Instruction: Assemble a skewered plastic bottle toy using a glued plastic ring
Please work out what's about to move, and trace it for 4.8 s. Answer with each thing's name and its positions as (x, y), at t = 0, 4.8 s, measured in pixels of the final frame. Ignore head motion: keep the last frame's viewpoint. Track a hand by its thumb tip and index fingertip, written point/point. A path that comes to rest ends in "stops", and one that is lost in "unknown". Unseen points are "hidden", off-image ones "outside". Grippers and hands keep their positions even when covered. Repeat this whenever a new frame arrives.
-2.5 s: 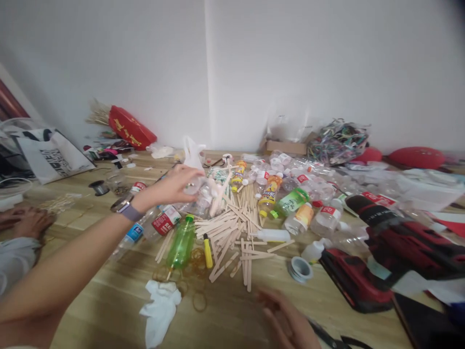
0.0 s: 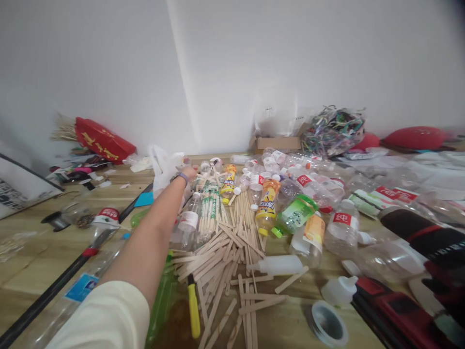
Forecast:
clear bottle with red and white label: (187, 223) (269, 318)

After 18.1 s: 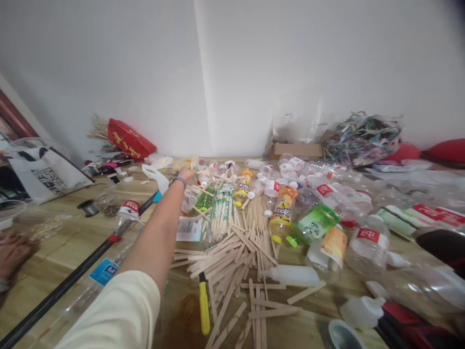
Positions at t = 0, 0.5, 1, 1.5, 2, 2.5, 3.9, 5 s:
yellow-orange labeled bottle: (242, 186) (242, 186) (250, 193) (268, 209) outside outside outside outside
yellow bottle cap: (238, 204) (238, 204) (233, 218) (222, 246) outside hidden outside outside

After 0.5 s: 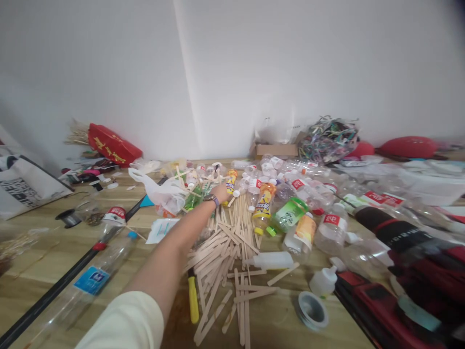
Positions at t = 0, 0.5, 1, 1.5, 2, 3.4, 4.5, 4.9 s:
yellow-orange labeled bottle: (230, 182) (235, 189) (245, 202) (248, 341) outside outside outside outside
yellow bottle cap: (225, 204) (219, 216) (208, 241) outside hidden outside outside outside

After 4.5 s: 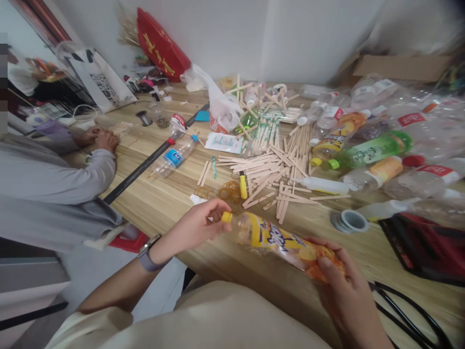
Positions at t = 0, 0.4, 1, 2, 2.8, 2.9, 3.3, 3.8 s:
yellow-orange labeled bottle: (282, 243) (285, 243) (292, 237) hidden (218, 189) (200, 189) (190, 197) (189, 191)
yellow bottle cap: (227, 218) (226, 217) (229, 199) stops
left hand: (230, 223)/(227, 218) (225, 209)/(218, 227) (227, 216)/(227, 203) (236, 262)/(232, 251) (232, 262)/(229, 254) stops
right hand: (316, 252)/(308, 242) (319, 253)/(312, 242) (329, 249)/(324, 241) unknown

